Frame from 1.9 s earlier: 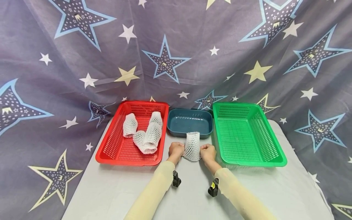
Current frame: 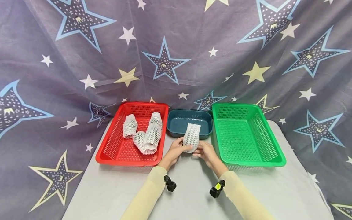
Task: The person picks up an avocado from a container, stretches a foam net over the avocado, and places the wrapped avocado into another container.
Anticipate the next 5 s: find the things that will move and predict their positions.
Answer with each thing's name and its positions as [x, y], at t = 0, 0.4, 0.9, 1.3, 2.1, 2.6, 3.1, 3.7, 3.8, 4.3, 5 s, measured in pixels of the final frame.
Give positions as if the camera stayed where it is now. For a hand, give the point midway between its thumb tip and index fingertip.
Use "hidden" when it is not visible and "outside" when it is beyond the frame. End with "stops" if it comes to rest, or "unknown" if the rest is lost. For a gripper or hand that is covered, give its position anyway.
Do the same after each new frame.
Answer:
avocado wrapped in white foam net: [191, 139] [190, 133] [191, 130] [193, 131] [192, 133] [190, 134] [185, 128] [157, 114] [152, 112] [140, 109] [142, 116]
left hand: [186, 141] [182, 136] [184, 135] [184, 135] [186, 134] [185, 136] [180, 130] [154, 117] [149, 115] [139, 113] [138, 116]
right hand: [191, 142] [192, 139] [193, 134] [193, 135] [194, 135] [193, 137] [188, 132] [168, 134] [165, 137] [157, 146] [157, 147]

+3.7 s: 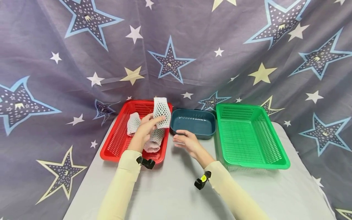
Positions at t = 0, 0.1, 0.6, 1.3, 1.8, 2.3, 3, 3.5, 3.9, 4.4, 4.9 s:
avocado wrapped in white foam net: [161, 113] [157, 111] [145, 108] [146, 115] [148, 118] [148, 119] stops
left hand: [158, 115] [154, 113] [143, 111] [142, 114] [143, 117] [141, 118] [139, 119] [136, 118] [141, 115] [156, 103] unknown
right hand: [171, 133] [169, 136] [161, 144] [160, 146] [161, 146] [161, 146] [160, 146] [160, 147] [161, 146] [173, 126] unknown

